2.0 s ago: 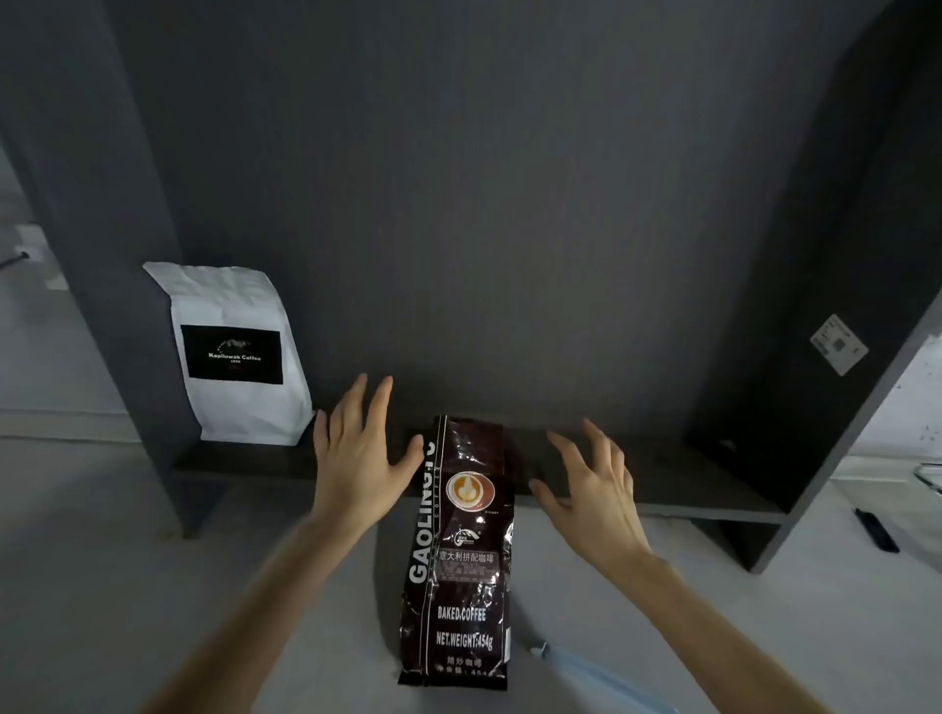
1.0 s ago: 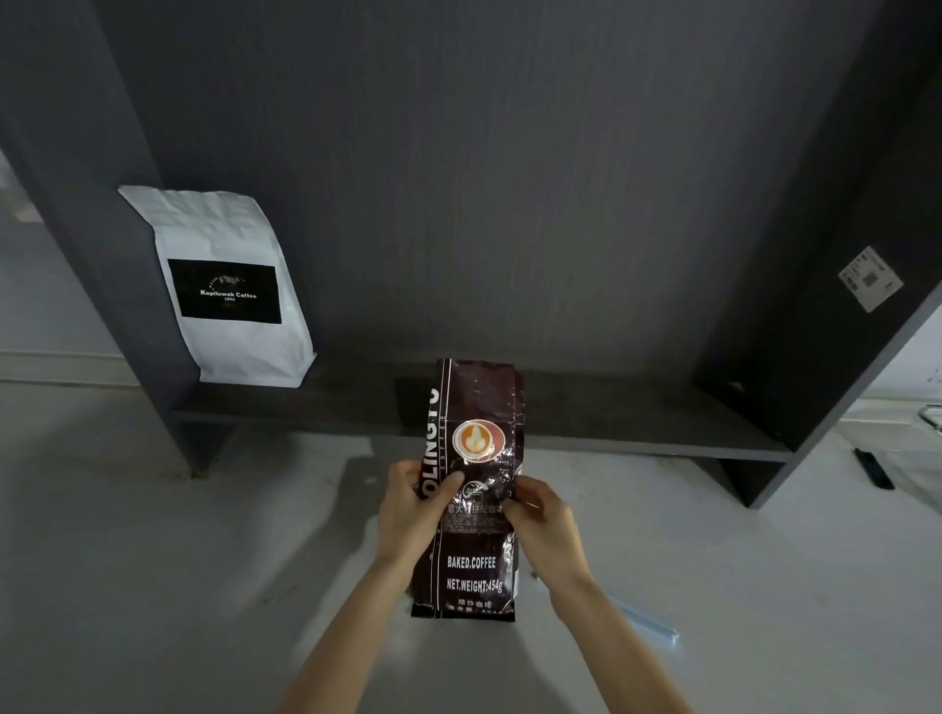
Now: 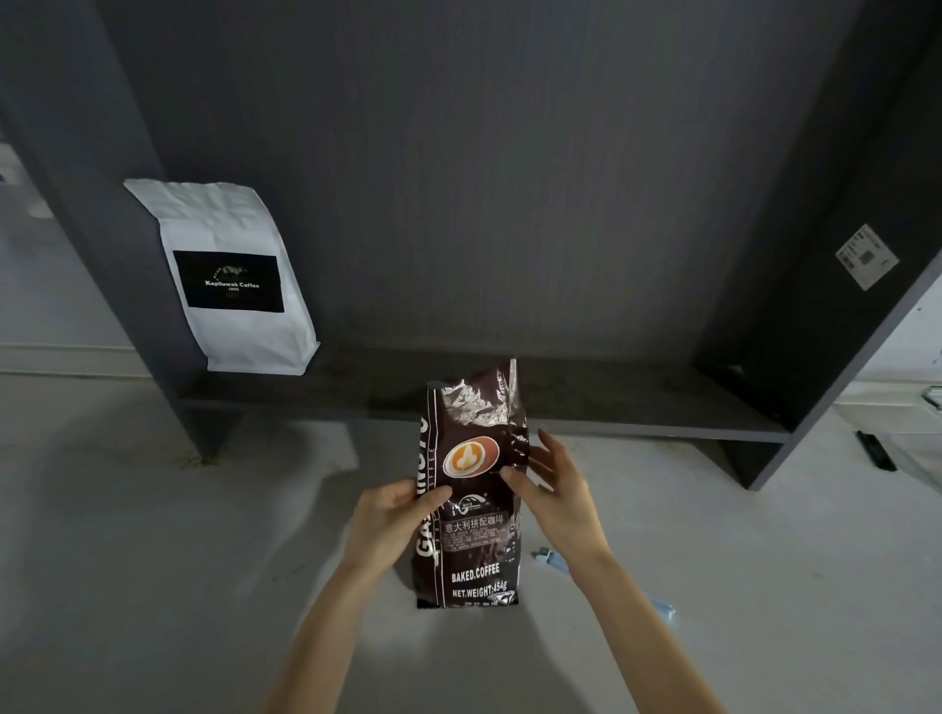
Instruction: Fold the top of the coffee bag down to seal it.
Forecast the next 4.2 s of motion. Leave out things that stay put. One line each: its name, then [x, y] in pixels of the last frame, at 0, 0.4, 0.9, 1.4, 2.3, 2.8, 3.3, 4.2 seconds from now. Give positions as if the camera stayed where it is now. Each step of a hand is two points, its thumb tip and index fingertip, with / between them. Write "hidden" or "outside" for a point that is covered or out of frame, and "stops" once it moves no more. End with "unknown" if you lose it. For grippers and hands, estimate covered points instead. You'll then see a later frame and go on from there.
dark brown coffee bag: [469, 498] [476, 500] [478, 504] [478, 513] [475, 545] [473, 547] [472, 547] [486, 541]
left hand: [452, 491]/[453, 488] [445, 480]/[438, 458] [437, 475]/[434, 461] [435, 479]/[431, 474] [408, 479]/[442, 486] [430, 492]/[432, 447] [430, 524]/[440, 495] [442, 511]/[448, 485]
right hand: [502, 471]/[536, 429] [513, 482]/[518, 462] [521, 486]/[520, 469] [532, 460]/[529, 448] [545, 465]/[527, 463] [517, 494]/[515, 467] [517, 508]/[524, 505] [534, 505]/[540, 503]

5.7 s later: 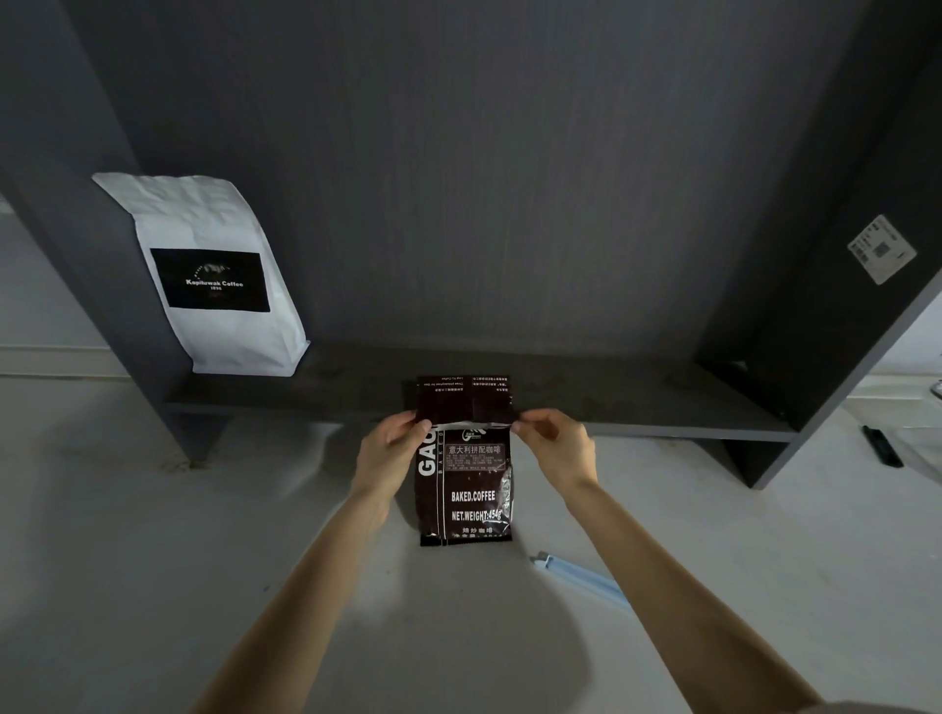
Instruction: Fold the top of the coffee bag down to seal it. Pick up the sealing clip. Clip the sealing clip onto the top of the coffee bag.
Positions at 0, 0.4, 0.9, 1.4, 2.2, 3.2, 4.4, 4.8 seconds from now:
light blue sealing clip: [596, 583] [596, 583] [596, 583] [605, 593] [550, 562] [516, 535] [485, 485] [537, 366]
left hand: [430, 422]/[420, 413] [424, 440]/[419, 429] [523, 534]/[525, 510] [540, 579]/[547, 547] [482, 522]/[501, 519] [436, 496]/[453, 496] [399, 437]/[416, 432] [399, 356]/[412, 349]
right hand: [516, 421]/[520, 415] [532, 448]/[531, 438] [585, 543]/[582, 519] [610, 594]/[590, 577] [541, 567]/[530, 538] [513, 520]/[509, 501] [553, 498]/[538, 493] [599, 404]/[585, 390]

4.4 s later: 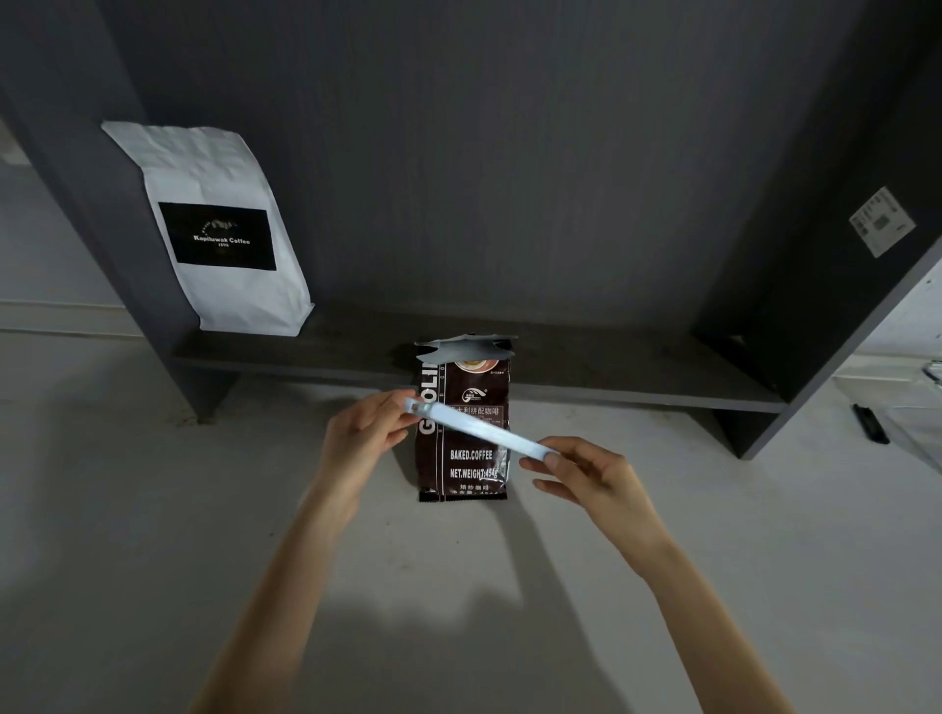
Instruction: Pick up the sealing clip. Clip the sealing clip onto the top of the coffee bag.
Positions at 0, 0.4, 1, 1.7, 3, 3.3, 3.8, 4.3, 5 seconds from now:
dark brown coffee bag: [465, 417] [465, 417] [467, 420] [471, 449] stops
light blue sealing clip: [483, 431] [537, 327] [551, 330] [496, 396] [470, 407] stops
left hand: [401, 390]/[418, 386] [403, 315]/[416, 310] [434, 357]/[425, 340] [436, 414]/[439, 397] [438, 413]/[438, 409] [436, 416]/[432, 398] [422, 406]/[418, 404] [424, 408]/[419, 405] [423, 411]/[425, 398]
right hand: [547, 452]/[533, 445] [595, 363]/[582, 350] [602, 367]/[590, 357] [555, 414]/[545, 401] [531, 410]/[526, 393] [531, 408]/[528, 393] [532, 412]/[527, 395] [533, 413]/[530, 396] [530, 420]/[531, 398]

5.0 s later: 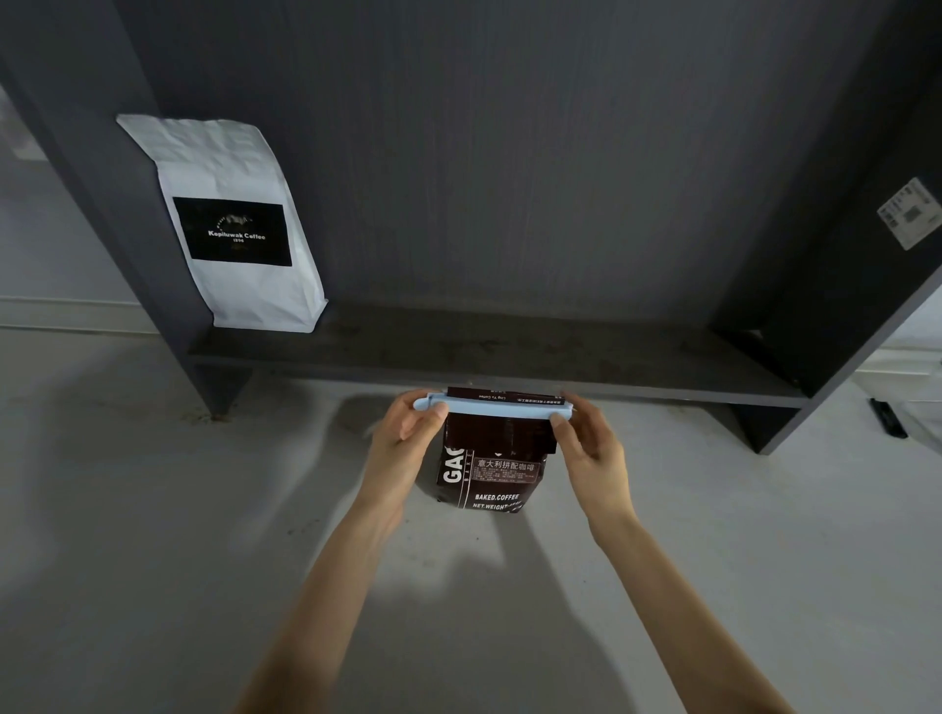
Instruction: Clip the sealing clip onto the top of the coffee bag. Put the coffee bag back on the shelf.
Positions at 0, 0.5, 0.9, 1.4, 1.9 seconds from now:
dark brown coffee bag: [495, 453] [494, 442] [495, 434] [475, 391] [404, 284]
light blue sealing clip: [495, 408] [493, 389] [491, 376] [471, 317] [393, 204]
left hand: [447, 408]/[448, 395] [467, 462]/[451, 423] [447, 481]/[441, 448] [429, 427]/[412, 396] [358, 317]/[342, 292]
right hand: [554, 417]/[554, 394] [537, 455]/[538, 418] [525, 483]/[529, 438] [524, 437]/[515, 390] [460, 329]/[451, 287]

